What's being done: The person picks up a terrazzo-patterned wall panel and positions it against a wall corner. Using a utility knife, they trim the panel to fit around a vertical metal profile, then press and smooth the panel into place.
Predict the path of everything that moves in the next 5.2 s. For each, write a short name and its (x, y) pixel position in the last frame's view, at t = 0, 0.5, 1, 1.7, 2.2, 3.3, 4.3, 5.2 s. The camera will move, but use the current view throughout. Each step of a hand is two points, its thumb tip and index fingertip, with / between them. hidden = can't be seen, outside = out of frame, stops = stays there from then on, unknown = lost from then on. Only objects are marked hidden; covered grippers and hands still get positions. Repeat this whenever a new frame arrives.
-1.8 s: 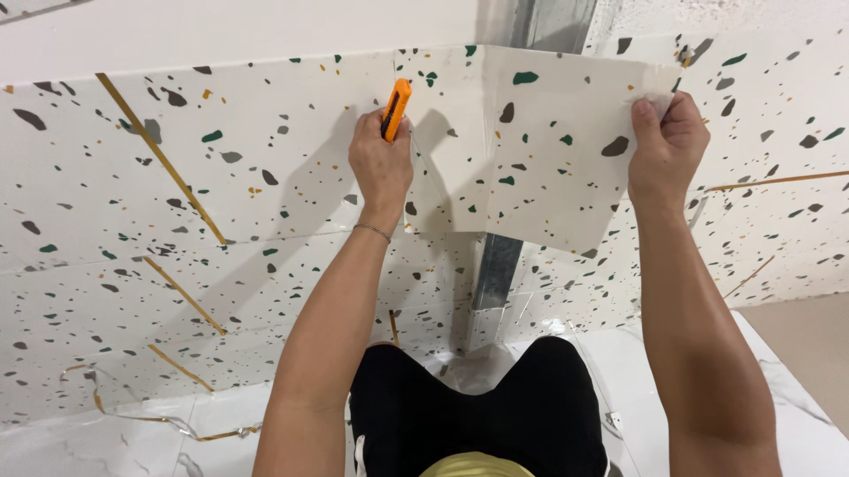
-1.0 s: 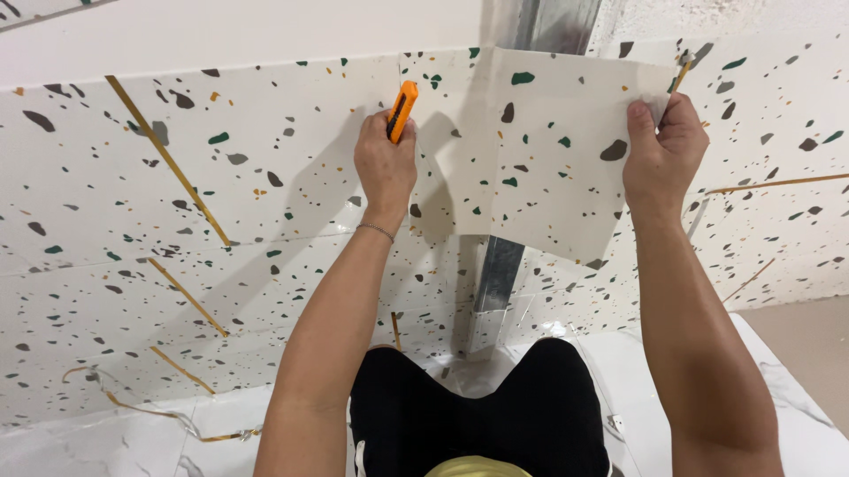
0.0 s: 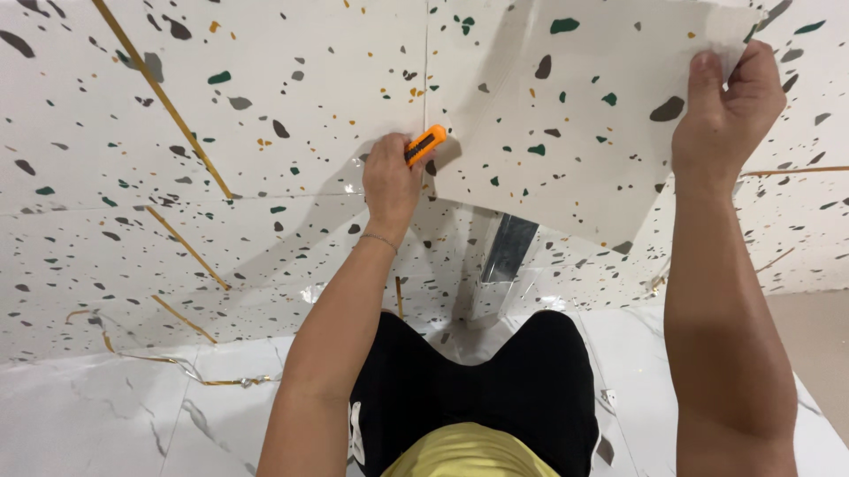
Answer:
orange utility knife: (424, 144) (425, 176) (443, 80) (446, 189) (454, 195) (484, 181) (505, 106) (525, 107)
terrazzo-patterned wall panel: (568, 109) (571, 108) (576, 111) (574, 113) (575, 113) (577, 118) (562, 135) (576, 136)
left hand: (437, 155)/(406, 143) (424, 182)/(405, 168) (420, 88)/(423, 74) (427, 170)/(430, 165) (436, 185)/(442, 176) (462, 179)/(467, 168) (516, 120)/(515, 101) (516, 119)/(520, 93)
right hand: (708, 58)/(704, 74) (712, 69)/(715, 78) (719, 76)/(723, 83) (720, 75)/(726, 82) (716, 82)/(723, 83) (642, 195)/(647, 171) (533, 232)/(547, 212) (549, 229)/(561, 214)

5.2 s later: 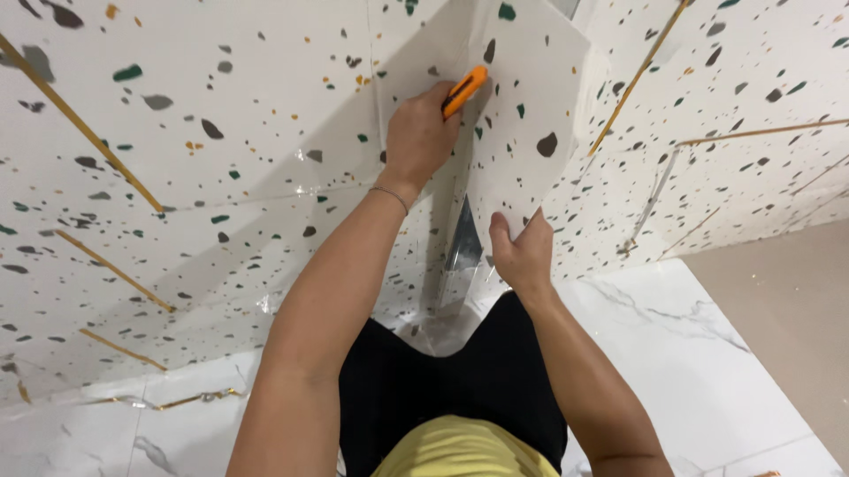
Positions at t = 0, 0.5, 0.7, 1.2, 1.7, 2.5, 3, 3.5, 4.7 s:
orange utility knife: (463, 93) (476, 51) (479, 48) (467, 44) (450, 15) (434, 4) (486, 13) outside (437, 28)
terrazzo-patterned wall panel: (517, 119) (533, 111) (535, 93) (533, 89) (534, 102) (455, 90) (525, 110) (525, 99) (517, 109)
left hand: (455, 106)/(457, 78) (459, 66)/outside (458, 68)/outside (452, 63)/outside (468, 16)/(466, 1) (458, 23)/outside (492, 39)/(490, 27) (485, 13)/outside (456, 29)/(442, 33)
right hand: (500, 216)/(511, 200) (538, 203)/(540, 194) (554, 172)/(553, 167) (579, 126)/(597, 106) (598, 123)/(610, 127) (419, 160)/(431, 160) (542, 159)/(554, 161) (526, 156)/(536, 160) (557, 148)/(563, 139)

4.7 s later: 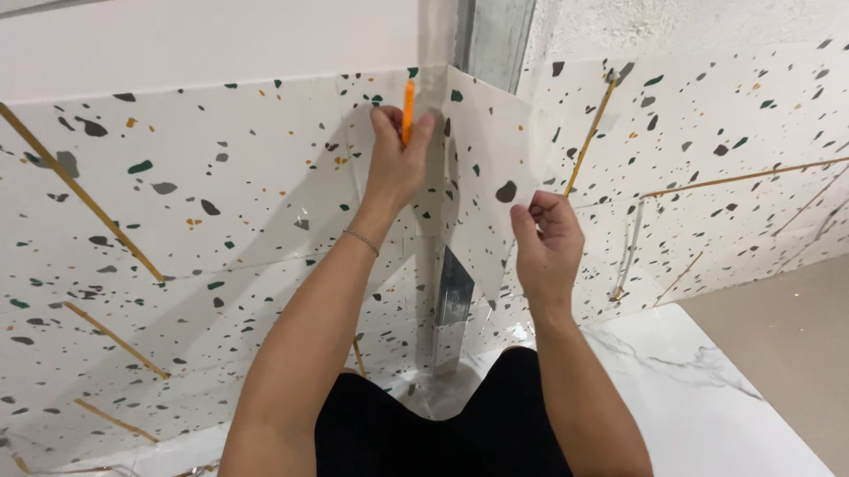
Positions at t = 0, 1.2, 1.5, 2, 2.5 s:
orange utility knife: (407, 113) (443, 93) (438, 111) (437, 161) (436, 190)
left hand: (423, 113)/(413, 116) (446, 132)/(428, 96) (435, 147)/(423, 108) (432, 197)/(425, 164) (430, 218)/(423, 190)
right hand: (516, 206)/(520, 198) (517, 210)/(522, 204) (514, 210)/(521, 204) (523, 214)/(522, 199) (547, 225)/(573, 185)

